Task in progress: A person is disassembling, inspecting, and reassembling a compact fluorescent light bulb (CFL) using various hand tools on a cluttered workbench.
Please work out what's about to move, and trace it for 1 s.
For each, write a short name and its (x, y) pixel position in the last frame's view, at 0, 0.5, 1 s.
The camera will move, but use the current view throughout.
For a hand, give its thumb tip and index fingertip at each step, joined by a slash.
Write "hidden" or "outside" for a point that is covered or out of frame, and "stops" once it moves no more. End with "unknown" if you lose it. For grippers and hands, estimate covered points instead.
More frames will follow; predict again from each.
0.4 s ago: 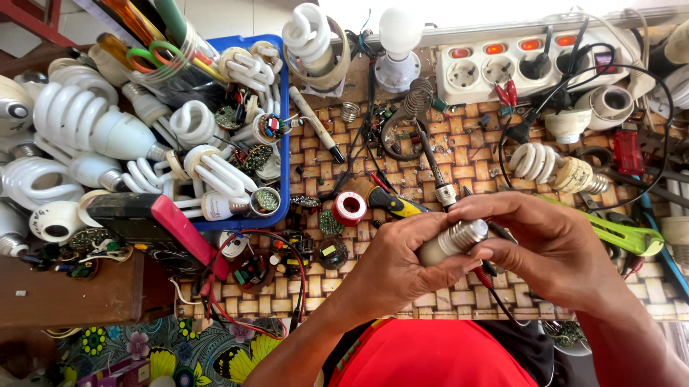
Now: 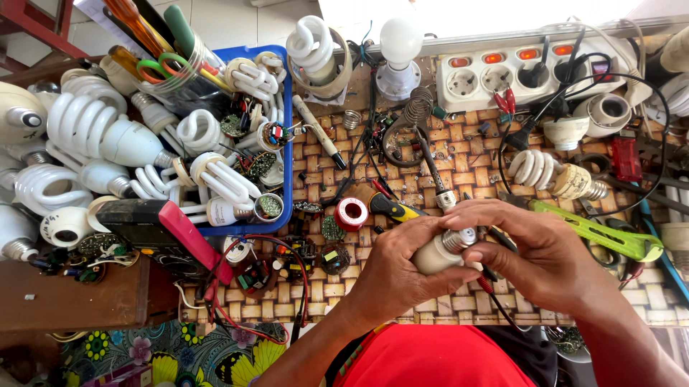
cream CFL bulb base with metal screw cap: (444, 250) (435, 256) (418, 251)
left hand: (474, 277)/(463, 228) (474, 271)/(433, 220) (455, 277)/(414, 217)
right hand: (471, 252)/(450, 227) (462, 256)/(438, 233) (426, 272)/(433, 230)

